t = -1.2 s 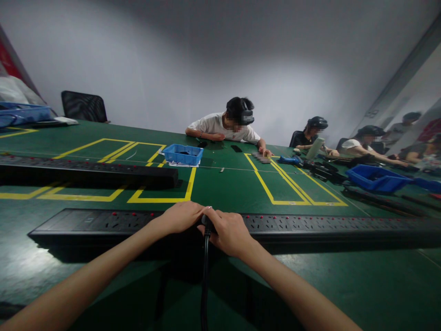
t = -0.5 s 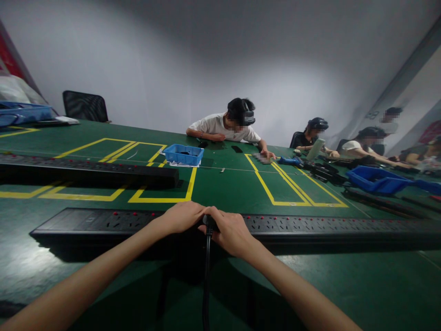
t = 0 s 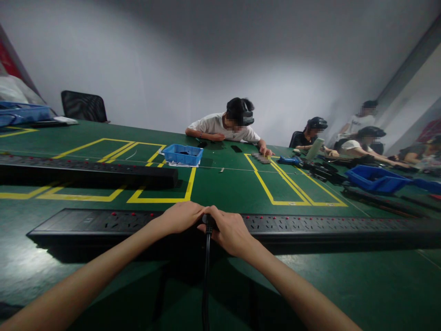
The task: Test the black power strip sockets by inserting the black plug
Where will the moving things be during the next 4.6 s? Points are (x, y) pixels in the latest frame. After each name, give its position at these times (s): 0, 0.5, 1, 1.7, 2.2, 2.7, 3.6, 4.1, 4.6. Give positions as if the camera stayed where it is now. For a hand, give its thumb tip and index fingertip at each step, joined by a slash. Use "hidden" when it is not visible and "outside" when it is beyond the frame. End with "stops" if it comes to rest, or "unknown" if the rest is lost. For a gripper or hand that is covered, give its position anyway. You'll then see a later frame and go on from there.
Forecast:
black plug with cord: (208, 222) (209, 220) (209, 220) (209, 219) (209, 219) (209, 220) (208, 221) (243, 203) (240, 216)
right hand: (202, 227)/(206, 216) (207, 226)/(208, 216) (209, 224)/(209, 214) (200, 224)/(209, 211) (200, 226)/(210, 212) (201, 226)/(209, 212) (201, 227)/(209, 212) (233, 199)/(236, 197) (230, 214)/(234, 210)

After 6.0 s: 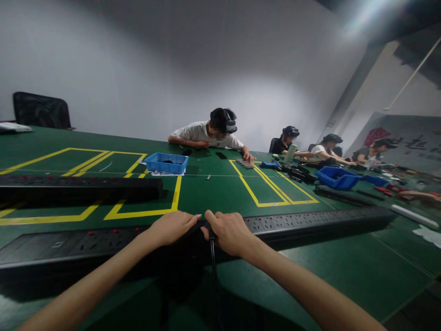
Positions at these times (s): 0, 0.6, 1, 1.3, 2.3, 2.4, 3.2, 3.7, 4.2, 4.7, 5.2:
black plug with cord: (210, 229) (218, 221) (215, 223) (213, 223) (216, 228) stops
left hand: (200, 218)/(195, 225) (200, 216)/(194, 225) (200, 216)/(193, 225) (200, 215)/(194, 224) (200, 215)/(192, 224) (200, 215)/(192, 224) (208, 217)/(203, 224) (214, 218)/(214, 221) (210, 222)/(209, 226) stops

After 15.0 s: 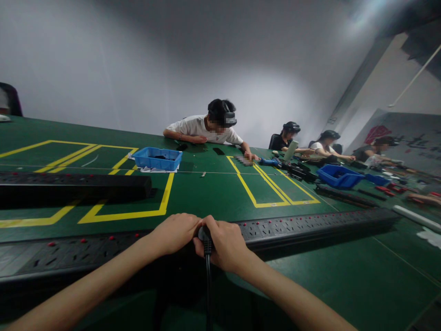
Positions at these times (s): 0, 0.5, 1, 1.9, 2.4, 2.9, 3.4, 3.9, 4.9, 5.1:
black plug with cord: (205, 236) (205, 237) (205, 236) (206, 236) (205, 236) (205, 235) (205, 236) (205, 236) (233, 230) (228, 234)
left hand: (198, 228)/(201, 231) (198, 228)/(199, 232) (198, 228)/(199, 231) (199, 228)/(198, 231) (198, 228)/(197, 231) (198, 228)/(198, 231) (198, 228)/(198, 231) (198, 228)/(198, 231) (205, 222)/(199, 228) (205, 222)/(199, 229)
right hand: (201, 241)/(204, 227) (201, 243)/(205, 227) (202, 242)/(204, 227) (195, 244)/(205, 226) (196, 244)/(206, 227) (195, 243)/(206, 227) (196, 244)/(205, 226) (195, 243)/(205, 226) (221, 225)/(226, 225) (216, 230)/(221, 226)

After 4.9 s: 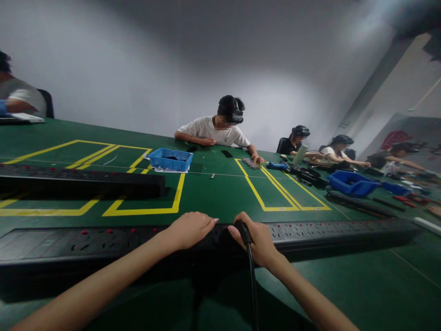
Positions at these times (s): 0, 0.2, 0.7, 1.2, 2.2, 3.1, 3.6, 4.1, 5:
black plug with cord: (243, 231) (238, 234) (236, 233) (238, 231) (234, 233) stops
left hand: (216, 222)/(210, 228) (217, 222)/(210, 228) (217, 221)/(209, 227) (216, 220)/(209, 227) (215, 221)/(208, 225) (216, 221)/(208, 227) (230, 219)/(225, 224) (222, 227)/(223, 225) (227, 222)/(217, 227)
right hand: (232, 225)/(236, 226) (228, 230)/(232, 226) (226, 230)/(231, 226) (228, 230)/(231, 228) (224, 231)/(226, 228) (234, 233)/(234, 232) (231, 237)/(228, 227) (228, 235)/(230, 224) (229, 233)/(232, 224)

